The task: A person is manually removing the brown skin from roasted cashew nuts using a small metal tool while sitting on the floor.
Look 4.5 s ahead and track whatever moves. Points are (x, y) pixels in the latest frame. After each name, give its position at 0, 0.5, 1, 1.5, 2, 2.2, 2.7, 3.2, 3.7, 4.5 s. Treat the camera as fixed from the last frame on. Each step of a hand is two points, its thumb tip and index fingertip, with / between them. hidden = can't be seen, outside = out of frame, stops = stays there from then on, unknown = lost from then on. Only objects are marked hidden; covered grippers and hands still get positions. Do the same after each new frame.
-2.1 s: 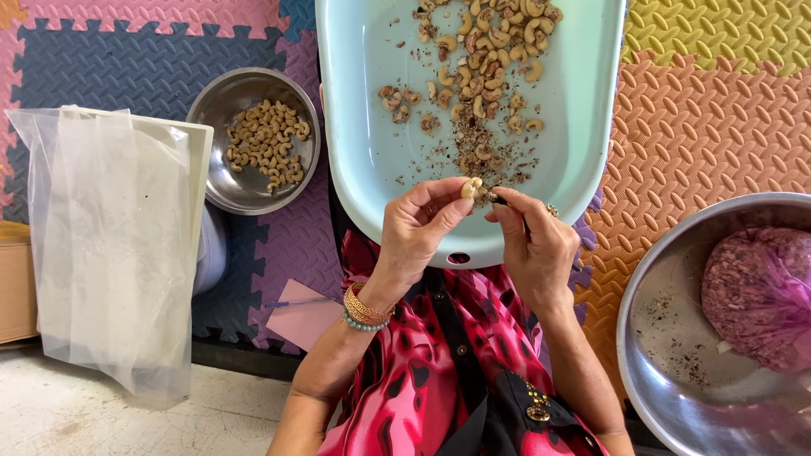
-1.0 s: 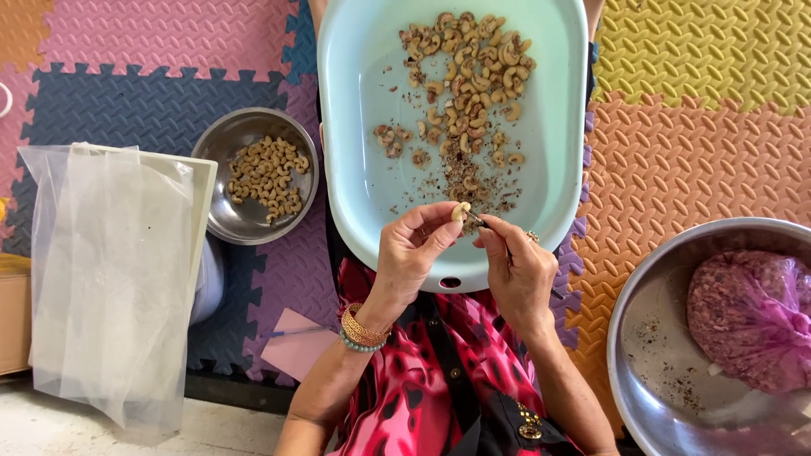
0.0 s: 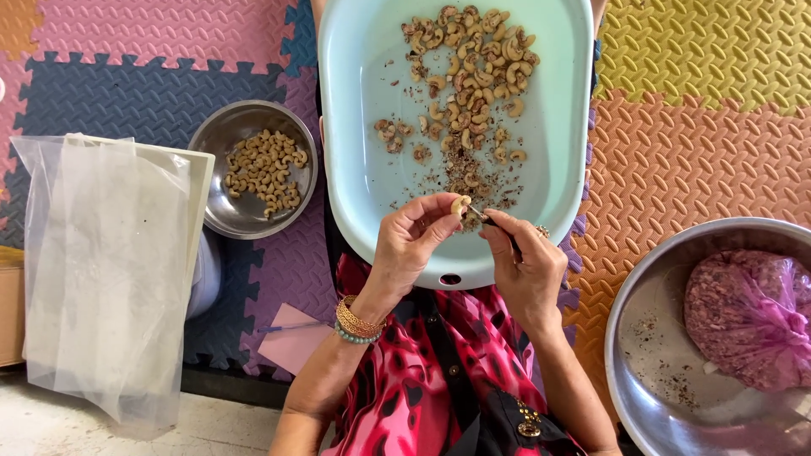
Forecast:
right hand: (491, 226)/(487, 214) (487, 223)/(485, 213) (495, 222)/(491, 210) (491, 228)/(479, 217) (488, 228)/(476, 220) (487, 234)/(475, 228) (481, 230)/(477, 219) stops

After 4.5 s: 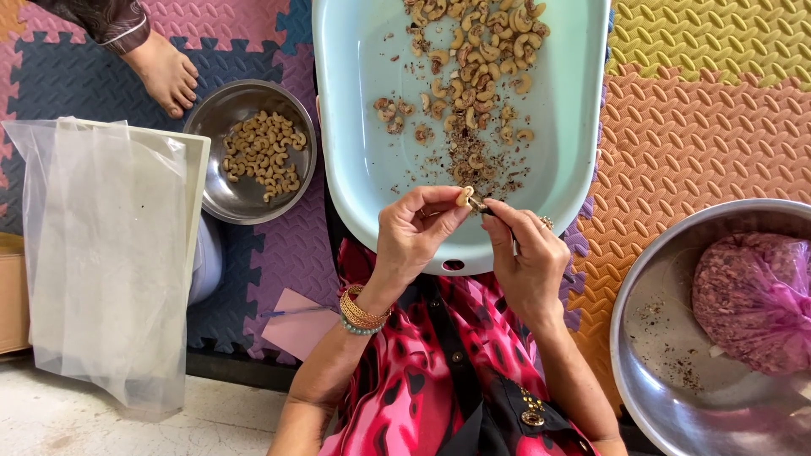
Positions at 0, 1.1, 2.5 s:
pale cashew nut: (465, 196) (465, 194) (319, 154)
small metal peeling knife with black handle: (514, 234) (517, 233) (551, 210)
left hand: (467, 211)/(459, 192) (470, 209)/(458, 196) (326, 160)/(314, 139)
right hand: (490, 213)/(486, 200) (493, 213)/(489, 201) (533, 199)/(525, 185)

